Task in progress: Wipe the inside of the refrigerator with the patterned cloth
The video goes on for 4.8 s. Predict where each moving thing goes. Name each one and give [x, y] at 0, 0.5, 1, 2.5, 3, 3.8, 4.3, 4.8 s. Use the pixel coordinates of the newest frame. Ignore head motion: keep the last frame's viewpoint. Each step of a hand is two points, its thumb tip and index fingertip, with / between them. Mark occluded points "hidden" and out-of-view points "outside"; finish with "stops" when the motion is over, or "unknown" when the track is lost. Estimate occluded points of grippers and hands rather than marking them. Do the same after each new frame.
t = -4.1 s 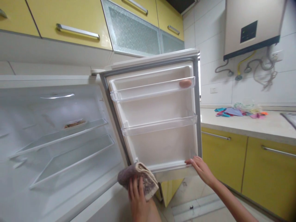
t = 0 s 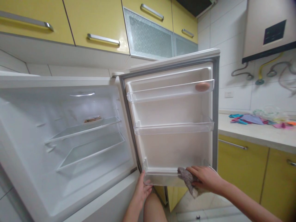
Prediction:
patterned brown and beige cloth: [190, 179] [173, 180] [158, 180] [156, 177] [182, 173] [172, 172] [169, 176] [164, 143]
right hand: [196, 183]/[187, 173] [172, 182]/[167, 174] [160, 183]/[157, 174] [152, 171]/[147, 170] [180, 168]/[178, 167] [166, 168]/[167, 164] [170, 174]/[166, 173] [167, 150]/[161, 144]

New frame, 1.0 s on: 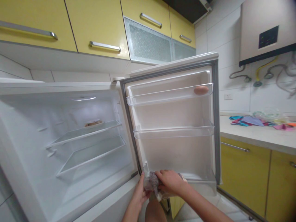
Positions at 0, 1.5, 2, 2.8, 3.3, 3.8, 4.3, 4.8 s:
patterned brown and beige cloth: [160, 184] [157, 181] [183, 177] [173, 176] [170, 180] [165, 146] [154, 149] [189, 144]
right hand: [161, 187]/[158, 178] [153, 175]/[148, 174] [181, 171]/[179, 170] [167, 172]/[168, 168] [172, 178]/[167, 176] [168, 153]/[161, 147] [156, 155]/[150, 150] [187, 147]/[195, 138]

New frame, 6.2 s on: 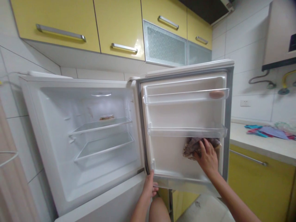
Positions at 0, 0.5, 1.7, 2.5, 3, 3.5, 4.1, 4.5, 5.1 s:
patterned brown and beige cloth: [200, 148] [176, 153] [199, 169] [169, 147] [177, 147] [210, 157] [188, 141] [165, 143] [149, 140]
right hand: [196, 151]/[199, 141] [175, 156]/[168, 152] [199, 174]/[197, 181] [167, 152]/[163, 144] [177, 149]/[175, 144] [219, 156]/[211, 150] [193, 135]/[189, 137] [169, 141]/[168, 142] [227, 135]/[222, 127]

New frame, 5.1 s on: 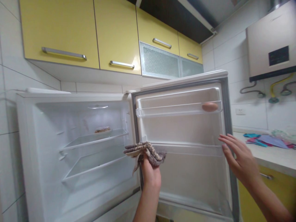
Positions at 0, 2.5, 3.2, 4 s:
patterned brown and beige cloth: [145, 155] [149, 151] [208, 156] hidden
left hand: [145, 150]/[146, 146] [161, 154]/[151, 144] [210, 166]/[218, 157] unknown
right hand: [223, 149]/[218, 140] [231, 155]/[220, 147] [243, 156]/[226, 149] [240, 159]/[224, 150]

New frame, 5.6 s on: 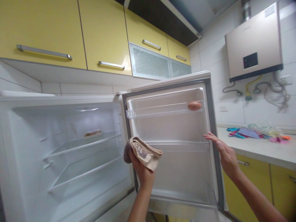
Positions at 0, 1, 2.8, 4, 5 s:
patterned brown and beige cloth: [143, 153] [197, 143] hidden [155, 147] [150, 138]
left hand: [154, 159]/[142, 149] [217, 158]/[219, 149] unknown
right hand: [216, 143]/[206, 139] [217, 138]/[209, 133] [215, 151]/[207, 141] [211, 148]/[205, 139] [210, 149]/[205, 139]

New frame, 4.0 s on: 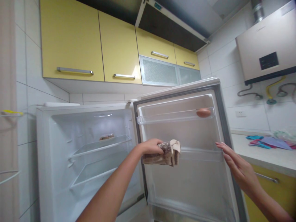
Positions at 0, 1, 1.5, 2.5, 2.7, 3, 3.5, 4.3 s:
patterned brown and beige cloth: [165, 154] [159, 143] [157, 139] [182, 139] [192, 137] [199, 136] [182, 136] [163, 138]

